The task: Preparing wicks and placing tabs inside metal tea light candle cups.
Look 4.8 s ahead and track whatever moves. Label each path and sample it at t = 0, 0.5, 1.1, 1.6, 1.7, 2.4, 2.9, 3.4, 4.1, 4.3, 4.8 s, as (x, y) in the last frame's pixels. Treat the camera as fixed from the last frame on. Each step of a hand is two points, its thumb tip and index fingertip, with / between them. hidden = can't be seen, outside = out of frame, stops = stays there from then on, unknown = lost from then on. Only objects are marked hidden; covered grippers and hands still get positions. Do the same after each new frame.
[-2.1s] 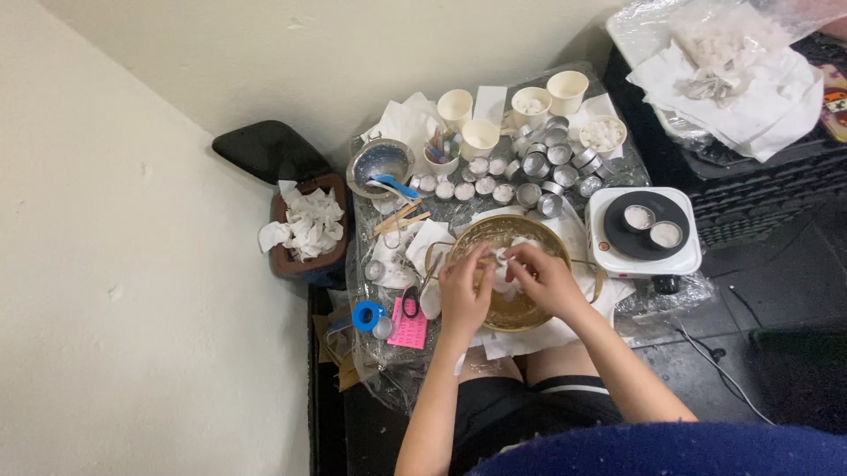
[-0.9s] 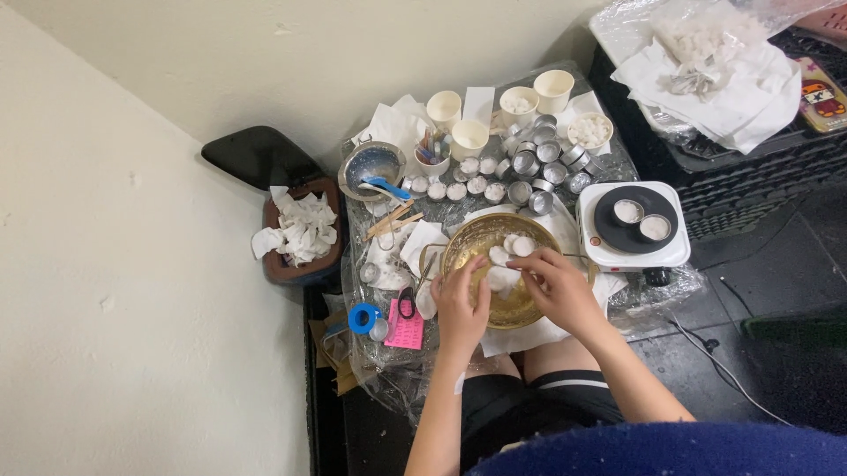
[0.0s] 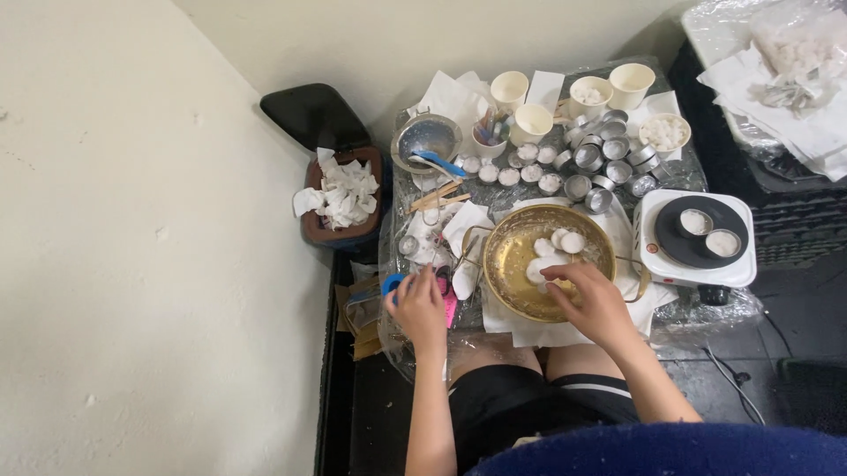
metal tweezers: (464, 255) (455, 259) (437, 239) (568, 260) (568, 260) (565, 270) (587, 267) (788, 254) (763, 263) (746, 259) (736, 257)
left hand: (434, 278)/(430, 268) (453, 268)/(448, 268) (422, 255)/(419, 244) (534, 266)/(542, 258) (536, 265)/(543, 255) (547, 277)/(545, 272) (533, 266)/(530, 274) (553, 289)/(545, 284) stops
right hand: (550, 288)/(546, 273) (555, 288)/(550, 271) (545, 286)/(539, 273) (601, 250)/(585, 252) (601, 249)/(588, 251) (590, 272)/(583, 265) (605, 270)/(597, 262) (802, 262)/(792, 261) (744, 265)/(758, 255) (726, 267)/(750, 248) (724, 262)/(750, 251)

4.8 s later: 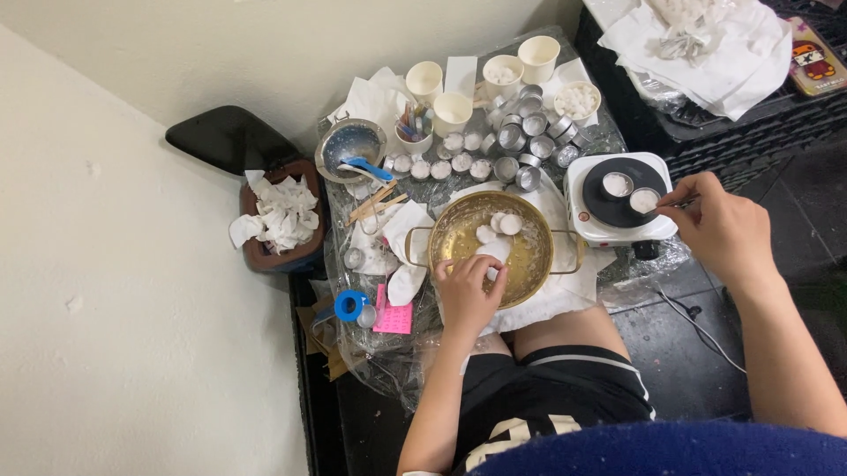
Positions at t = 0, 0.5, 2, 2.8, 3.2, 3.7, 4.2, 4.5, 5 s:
metal tweezers: (670, 205) (669, 206) (524, 248) (521, 234) (526, 230) (532, 228) (532, 229) (527, 230) (550, 117)
metal tea light cup: (644, 200) (646, 199) (499, 246) (497, 230) (499, 223) (507, 219) (507, 219) (501, 225) (532, 120)
left hand: (505, 269)/(499, 269) (504, 269)/(499, 271) (418, 260)/(427, 251) (436, 258)/(433, 235) (435, 264)/(434, 240) (436, 268)/(438, 242) stops
right hand: (660, 212)/(682, 197) (661, 211)/(682, 205) (532, 244)/(557, 255) (537, 236)/(547, 246) (541, 230)/(535, 235) (547, 228)/(540, 234) (547, 228)/(541, 235) (543, 230)/(545, 239) (553, 116)/(572, 124)

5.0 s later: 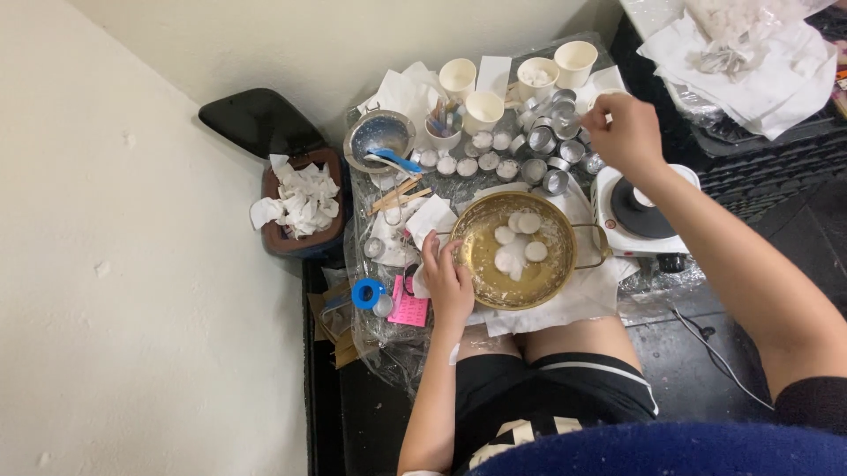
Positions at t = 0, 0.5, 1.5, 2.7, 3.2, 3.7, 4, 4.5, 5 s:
metal tweezers: (580, 120) (589, 113) (661, 196) (524, 243) (528, 226) (547, 226) (553, 230) (556, 228) (550, 234)
metal tea light cup: (642, 198) (642, 198) (642, 198) (503, 255) (505, 226) (522, 220) (529, 221) (532, 220) (526, 230)
left hand: (457, 267)/(459, 244) (457, 267)/(461, 244) (455, 269)/(459, 246) (453, 260)/(446, 237) (445, 255)/(434, 232) (447, 262)/(434, 236) (451, 260)/(438, 236) (452, 261)/(437, 237) (467, 260)/(457, 246)
right hand: (583, 119)/(602, 129) (599, 109)/(605, 103) (666, 205)/(667, 191) (530, 243)/(546, 237) (540, 226)/(562, 228) (560, 228)/(557, 228) (566, 231)/(562, 235) (570, 228)/(564, 232) (565, 234)/(577, 238)

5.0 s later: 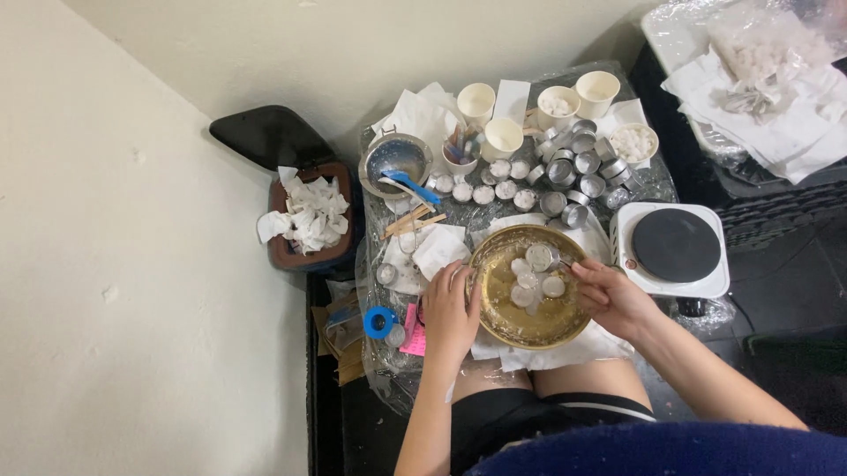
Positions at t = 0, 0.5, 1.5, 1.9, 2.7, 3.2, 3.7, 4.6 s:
metal tweezers: (564, 264) (594, 213) (616, 184) (619, 232) (548, 268) (552, 265) (467, 224) (459, 241)
metal tea light cup: (539, 257) (570, 209) (586, 181) (570, 184) stops
metal tea light cup with white wax: (525, 200) (525, 200) (525, 200) (537, 202) (501, 242) (495, 282) (475, 301) (417, 288)
left hand: (479, 288)/(469, 272) (490, 295)/(477, 272) (513, 233)/(513, 213) (533, 223)/(532, 197) (497, 268)/(505, 237) (516, 299)/(495, 277) (504, 315)/(488, 290) (438, 304)/(429, 275)
right hand: (580, 266)/(592, 271) (608, 218)/(633, 221) (621, 199)/(640, 192) (616, 245)/(640, 227) (563, 272)/(550, 270) (543, 281)/(557, 275) (479, 231)/(468, 223) (425, 286)/(424, 287)

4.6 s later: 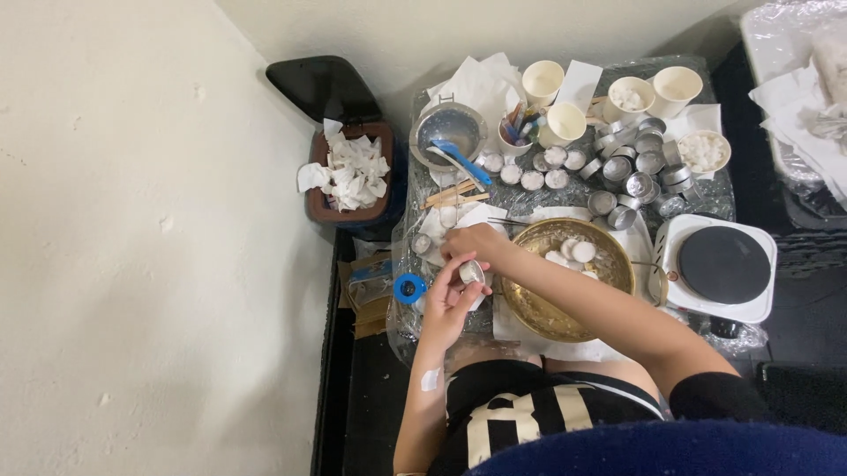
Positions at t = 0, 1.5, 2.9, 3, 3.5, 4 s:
metal tea light cup with white wax: (471, 272) (570, 282) (573, 287) stops
left hand: (479, 285)/(474, 255) (562, 289)/(576, 266) (567, 302)/(580, 275) (569, 300)/(580, 273) (553, 285)/(573, 270) (560, 292)/(576, 276)
right hand: (461, 260)/(459, 260) (599, 308)/(598, 295) (587, 306)/(585, 297) stops

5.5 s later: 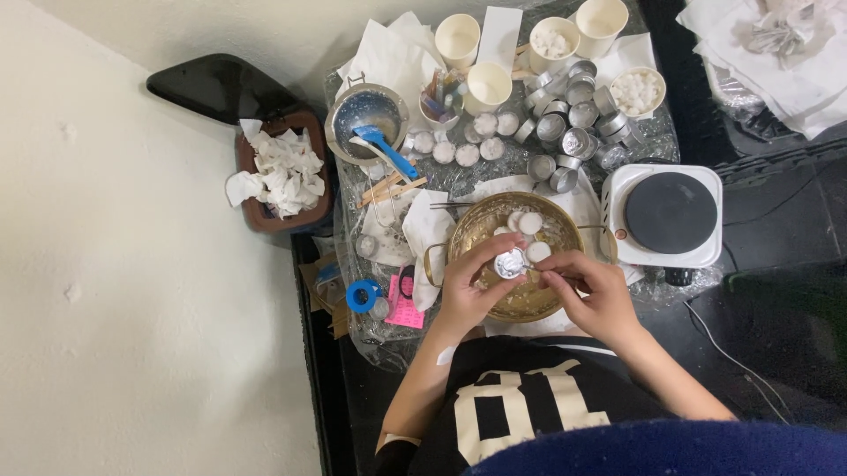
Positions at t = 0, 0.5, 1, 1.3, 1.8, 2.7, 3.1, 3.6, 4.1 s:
metal tea light cup with white wax: (510, 263) (519, 279) (518, 278) (517, 278) (511, 275) (513, 271) (516, 278) (517, 280) (509, 276)
small thin metal pin: (531, 267) (548, 256) (536, 269) (534, 269) (539, 264) (534, 283) (538, 285) (551, 260) (539, 263)
left hand: (525, 281)/(514, 242) (533, 300)/(527, 256) (534, 296)/(523, 255) (530, 300)/(522, 258) (523, 295)/(515, 251) (523, 293)/(519, 250) (524, 303)/(521, 253) (528, 304)/(523, 252) (528, 299)/(508, 254)
right hand: (547, 278)/(543, 266) (564, 264)/(558, 256) (553, 282)/(547, 272) (552, 279)/(546, 272) (563, 276)/(552, 265) (542, 288)/(542, 283) (549, 284)/(546, 279) (569, 270)/(564, 260) (556, 271)/(551, 256)

